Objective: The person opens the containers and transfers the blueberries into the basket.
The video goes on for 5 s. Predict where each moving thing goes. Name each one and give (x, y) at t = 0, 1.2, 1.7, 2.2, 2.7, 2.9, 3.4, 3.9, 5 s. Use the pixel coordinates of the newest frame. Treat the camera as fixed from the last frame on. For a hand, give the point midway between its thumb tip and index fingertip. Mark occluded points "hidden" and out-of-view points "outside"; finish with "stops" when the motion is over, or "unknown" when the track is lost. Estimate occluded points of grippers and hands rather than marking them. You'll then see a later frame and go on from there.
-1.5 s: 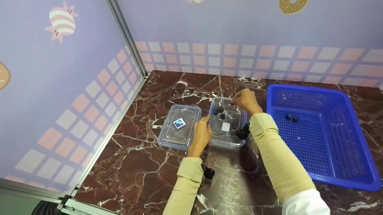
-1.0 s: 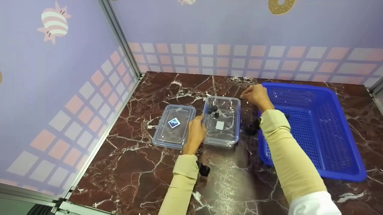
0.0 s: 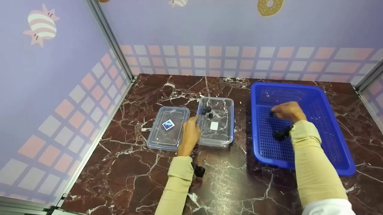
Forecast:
small dark blueberry: (271, 112) (274, 117) (255, 125) stops
right hand: (269, 109) (277, 116) (277, 114) (268, 84) (237, 84) (229, 87) (216, 98) (210, 108) (208, 112)

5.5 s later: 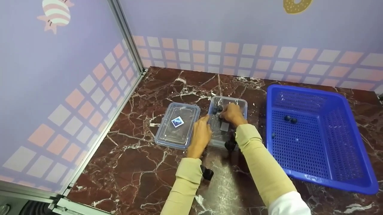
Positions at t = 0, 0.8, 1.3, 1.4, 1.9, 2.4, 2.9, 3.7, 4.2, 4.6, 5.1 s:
dark blueberry: (220, 116) (229, 100) (237, 95) (240, 95) (261, 92) (280, 107) (285, 124) stops
right hand: (220, 113) (228, 97) (236, 92) (239, 91) (261, 89) (281, 104) (282, 120) (285, 122) (287, 121) (285, 111) (271, 94)

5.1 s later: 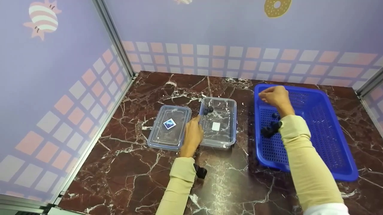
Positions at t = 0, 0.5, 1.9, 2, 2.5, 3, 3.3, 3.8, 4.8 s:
dark blueberry: (211, 109) (211, 109) (211, 109) (211, 109) (211, 109) (211, 110) (211, 111) (211, 112) (220, 104)
right hand: (257, 92) (235, 94) (214, 108) (213, 108) (211, 109) (209, 113) (210, 114) (210, 111) (219, 101)

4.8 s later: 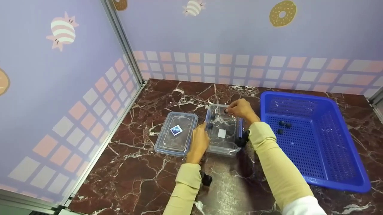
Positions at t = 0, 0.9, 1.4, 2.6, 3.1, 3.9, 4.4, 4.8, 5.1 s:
dark blueberry: (226, 111) (251, 100) (271, 104) (293, 131) (285, 128) stops
right hand: (225, 108) (249, 98) (271, 100) (291, 126) (292, 126) (278, 103) (257, 98) (236, 101) (226, 107)

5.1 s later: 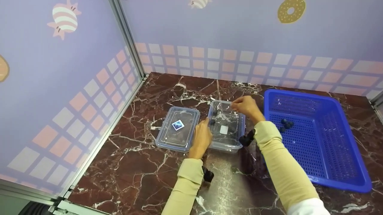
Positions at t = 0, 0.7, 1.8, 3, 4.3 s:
dark blueberry: (212, 122) (212, 122) (213, 121) (221, 115) (266, 99)
right hand: (229, 103) (218, 117) (214, 119) (220, 112) (266, 96)

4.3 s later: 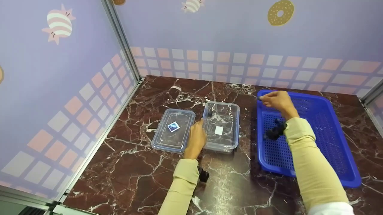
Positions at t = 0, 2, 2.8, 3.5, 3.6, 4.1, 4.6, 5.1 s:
dark blueberry: (259, 99) (287, 130) stops
right hand: (259, 96) (288, 116) (248, 96) (222, 107) (220, 108) (212, 115) (208, 115) (208, 114)

